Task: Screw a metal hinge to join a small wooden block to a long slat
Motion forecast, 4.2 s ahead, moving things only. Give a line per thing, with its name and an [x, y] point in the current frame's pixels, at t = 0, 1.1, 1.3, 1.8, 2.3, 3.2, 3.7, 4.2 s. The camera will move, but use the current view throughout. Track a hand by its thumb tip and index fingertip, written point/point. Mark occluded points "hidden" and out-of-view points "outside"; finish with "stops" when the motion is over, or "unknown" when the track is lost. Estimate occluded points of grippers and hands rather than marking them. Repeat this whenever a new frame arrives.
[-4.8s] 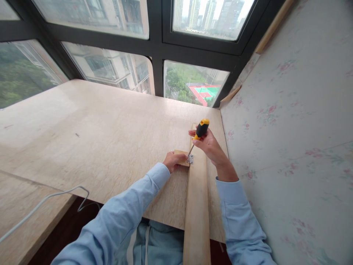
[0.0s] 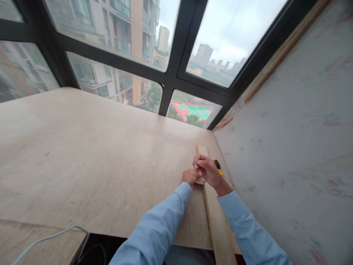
yellow and black screwdriver: [220, 170] [220, 170] [220, 170] [220, 170] [220, 170] [220, 170] [219, 169] [230, 166]
small metal screw: [196, 163] [206, 179] [205, 178] stops
left hand: [199, 169]/[198, 170] [204, 175]/[198, 171] stops
right hand: [197, 161]/[197, 162] [207, 179]/[205, 179] [206, 180]/[203, 180] [206, 180]/[202, 176] [206, 180]/[203, 180] [209, 179]/[205, 176] [221, 170]/[221, 171] [234, 168]/[229, 165]

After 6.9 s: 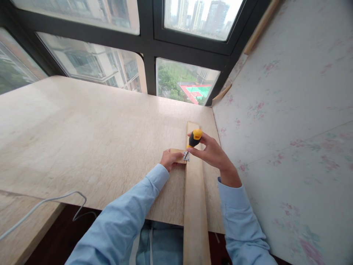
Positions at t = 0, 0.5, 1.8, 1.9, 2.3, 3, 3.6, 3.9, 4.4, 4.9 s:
yellow and black screwdriver: [192, 142] [191, 144] [193, 143] [194, 141] [192, 141] [199, 147] [198, 142] stops
right hand: [187, 147]/[189, 140] [188, 151]/[187, 138] [188, 147]/[190, 129] [186, 148]/[191, 127] [192, 145]/[193, 122] [189, 152]/[190, 128] [197, 145]/[196, 128] [193, 143]/[197, 129] [197, 146]/[197, 125] [195, 145]/[197, 126]

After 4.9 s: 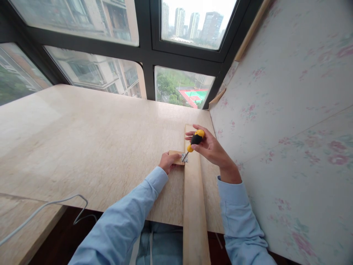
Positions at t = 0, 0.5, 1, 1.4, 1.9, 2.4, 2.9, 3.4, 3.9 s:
yellow and black screwdriver: [194, 143] [199, 137] [194, 137] [195, 140] [197, 142] [198, 140] [194, 140] [197, 137] [208, 137]
right hand: [191, 146]/[192, 128] [193, 138]/[202, 129] [189, 139]/[195, 129] [193, 142]/[194, 129] [198, 145]/[196, 128] [191, 140]/[198, 124] [192, 141]/[197, 120] [194, 138]/[201, 120] [202, 131]/[209, 122]

